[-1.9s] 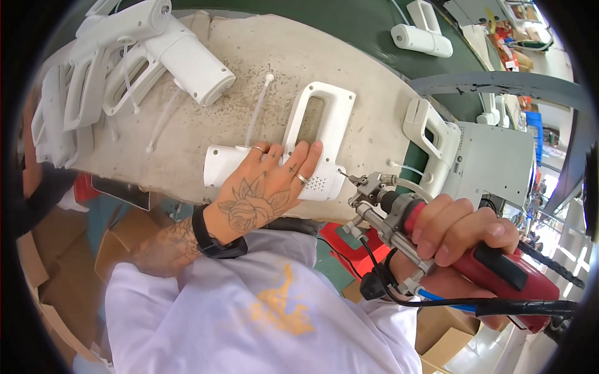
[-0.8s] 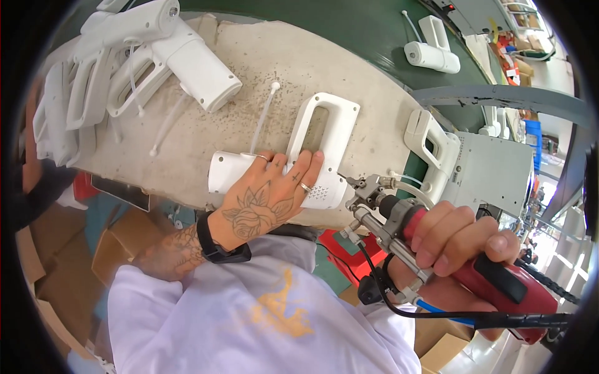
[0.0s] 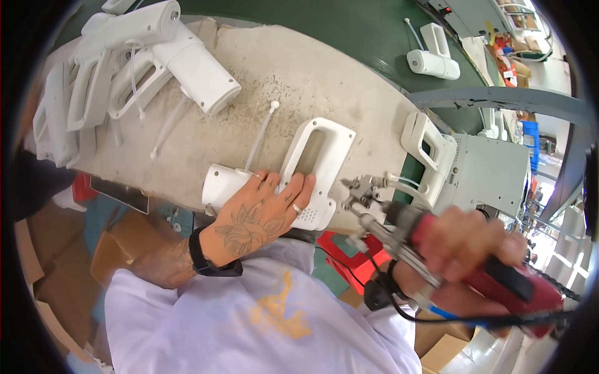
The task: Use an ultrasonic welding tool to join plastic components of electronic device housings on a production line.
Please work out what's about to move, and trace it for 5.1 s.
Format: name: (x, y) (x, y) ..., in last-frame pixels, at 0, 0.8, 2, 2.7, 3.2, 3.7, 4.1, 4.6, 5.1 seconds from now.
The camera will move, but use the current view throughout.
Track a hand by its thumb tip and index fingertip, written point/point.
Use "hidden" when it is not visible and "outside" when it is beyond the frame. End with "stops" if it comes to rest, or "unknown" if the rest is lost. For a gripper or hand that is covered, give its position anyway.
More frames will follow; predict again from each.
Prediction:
red power screwdriver tool: (463, 257) (457, 193) (414, 162) (437, 254) (432, 222) (460, 279) (441, 279) (430, 263) (431, 265)
white plastic spray gun housing: (298, 184) (292, 194) (284, 195) (310, 165) (318, 161) (333, 163) (324, 139) (329, 145) (323, 147)
left hand: (287, 205)/(307, 176) (279, 217)/(300, 189) (239, 214)/(257, 181) (269, 201)/(289, 153) (274, 201)/(294, 150) (289, 197)/(301, 156) (285, 171)/(293, 128) (287, 179)/(301, 132) (298, 190)/(313, 150)
right hand: (485, 344)/(508, 242) (495, 276)/(474, 165) (486, 282)/(432, 117) (482, 355)/(501, 229) (455, 314)/(420, 185) (454, 331)/(487, 271) (470, 353)/(485, 257) (459, 343)/(453, 239) (468, 346)/(469, 254)

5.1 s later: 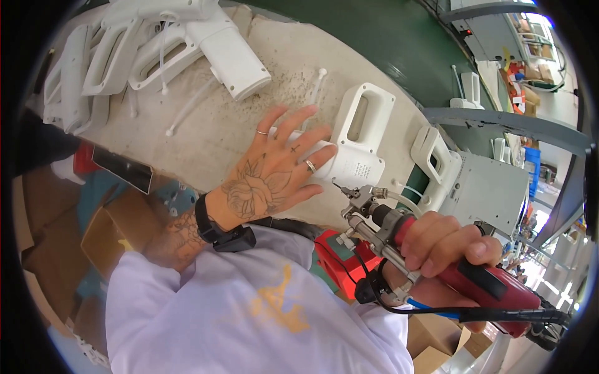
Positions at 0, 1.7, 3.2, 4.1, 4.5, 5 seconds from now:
red power screwdriver tool: (445, 262) (444, 256) (399, 214) (384, 288) (375, 276) (445, 301)
white plastic spray gun housing: (344, 148) (346, 146) (350, 164) (349, 174) (354, 173) (401, 49)
left hand: (314, 186)/(336, 149) (288, 172)/(313, 134) (290, 187)/(310, 148) (292, 187)/(321, 152) (293, 187)/(325, 153) (361, 79)/(360, 44)
right hand: (471, 338)/(479, 251) (455, 339)/(467, 240) (437, 324)/(407, 190) outside/(407, 271) (384, 359)/(373, 262) (452, 343)/(469, 298)

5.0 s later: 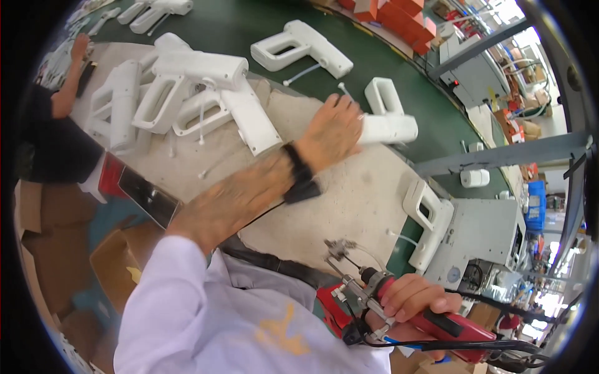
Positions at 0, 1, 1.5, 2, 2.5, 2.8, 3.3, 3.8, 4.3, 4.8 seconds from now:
red power screwdriver tool: (416, 310) (434, 297) (424, 292) (409, 290) (422, 284) (419, 267) (409, 258) (432, 298) (416, 265) (422, 268)
white plastic spray gun housing: (382, 120) (405, 115) stops
white plastic spray gun housing: (307, 45) (354, 179) (326, 201) (325, 212) (324, 191) (326, 191) (326, 188) (318, 212) stops
left hand: (355, 147)/(354, 118) (333, 169)/(336, 166) (348, 230)/(352, 203) (324, 226)/(335, 215) (319, 221)/(347, 191) (322, 224)/(348, 195) (319, 221)/(349, 194) (308, 242)/(328, 205) stops
right hand: (430, 349)/(440, 306) (448, 322)/(455, 274) (448, 325)/(454, 270) (456, 347)/(469, 288) (442, 351)/(449, 259) (441, 325)/(448, 252) (428, 318)/(414, 246) (454, 361)/(473, 293) (436, 324)/(431, 246) (440, 325)/(446, 252)

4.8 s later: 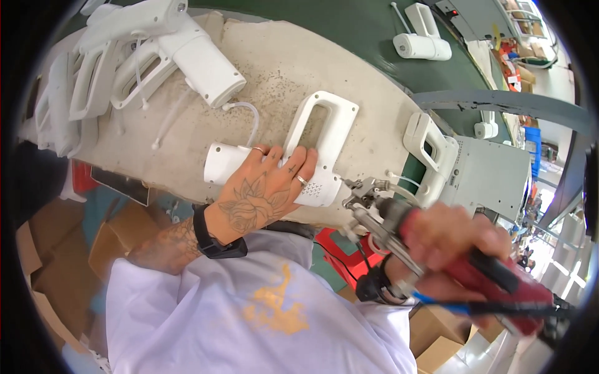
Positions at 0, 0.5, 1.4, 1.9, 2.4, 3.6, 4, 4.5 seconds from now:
red power screwdriver tool: (454, 257) (442, 244) (482, 236) (466, 194) (456, 158) (418, 124) (446, 239) (423, 203)
white plastic spray gun housing: (299, 161) (299, 159) (294, 187) (293, 189) (293, 188) (283, 189) (310, 160) (315, 152)
left hand: (292, 196)/(310, 152) (292, 190)/(309, 152) (284, 210)/(301, 180) (284, 209)/(299, 182) (282, 210)/(299, 181) (243, 217)/(253, 167) (270, 189)/(278, 142) unknown
right hand: (468, 332)/(490, 242) (464, 331)/(478, 219) (501, 327)/(539, 214) (504, 291)/(501, 161) (500, 233)/(457, 134) (483, 229)/(402, 92) (488, 356)/(519, 216) (451, 300)/(442, 177)

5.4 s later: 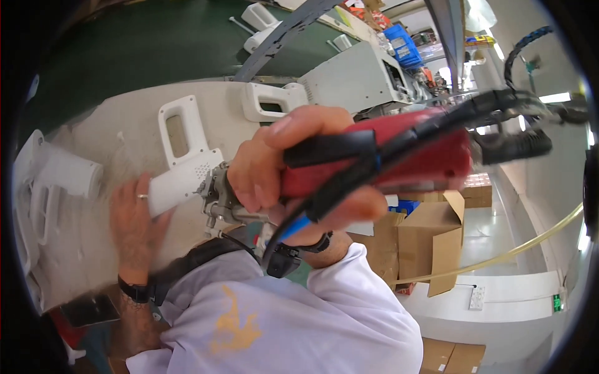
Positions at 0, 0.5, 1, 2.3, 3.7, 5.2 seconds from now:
red power screwdriver tool: (342, 164) (267, 188) (236, 184) (148, 200) (177, 238) (346, 157)
white plastic spray gun housing: (185, 161) (185, 164) (187, 162) (194, 171) (195, 172) (180, 33)
left hand: (164, 207)/(146, 172) (174, 203)/(155, 169) (174, 205)/(158, 169) (178, 224)/(162, 186) (179, 221)/(165, 186) (89, 81)/(99, 64)
right hand: (381, 211)/(265, 117) (377, 248)/(270, 139) (309, 235)/(221, 166) (214, 256)/(136, 177) (234, 303)/(169, 221) (382, 199)/(335, 141)

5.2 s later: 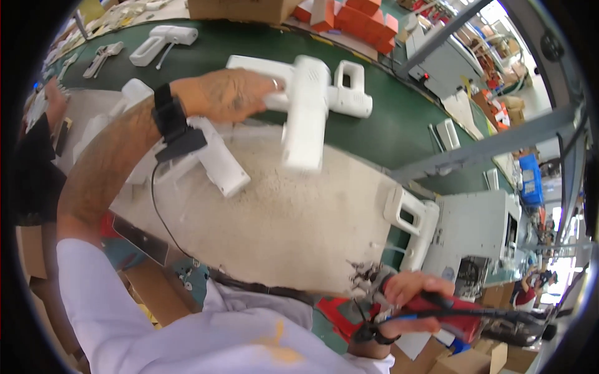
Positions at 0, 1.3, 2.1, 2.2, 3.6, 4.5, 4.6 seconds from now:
red power screwdriver tool: (431, 304) (378, 321) (368, 304) (366, 304) (374, 285) (363, 284) (363, 285)
white plastic spray gun housing: (299, 98) (294, 230) (289, 225) (289, 225) (285, 242) stops
left hand: (259, 103)/(273, 93) (297, 256)/(319, 228) (296, 248)/(317, 225) (296, 248)/(317, 225) (286, 269)/(297, 233) stops
right hand: (432, 344)/(431, 288) outside/(406, 313) (383, 357)/(374, 300) (382, 356)/(372, 299) (405, 337)/(376, 266) (392, 345)/(366, 271) (392, 344)/(365, 271)

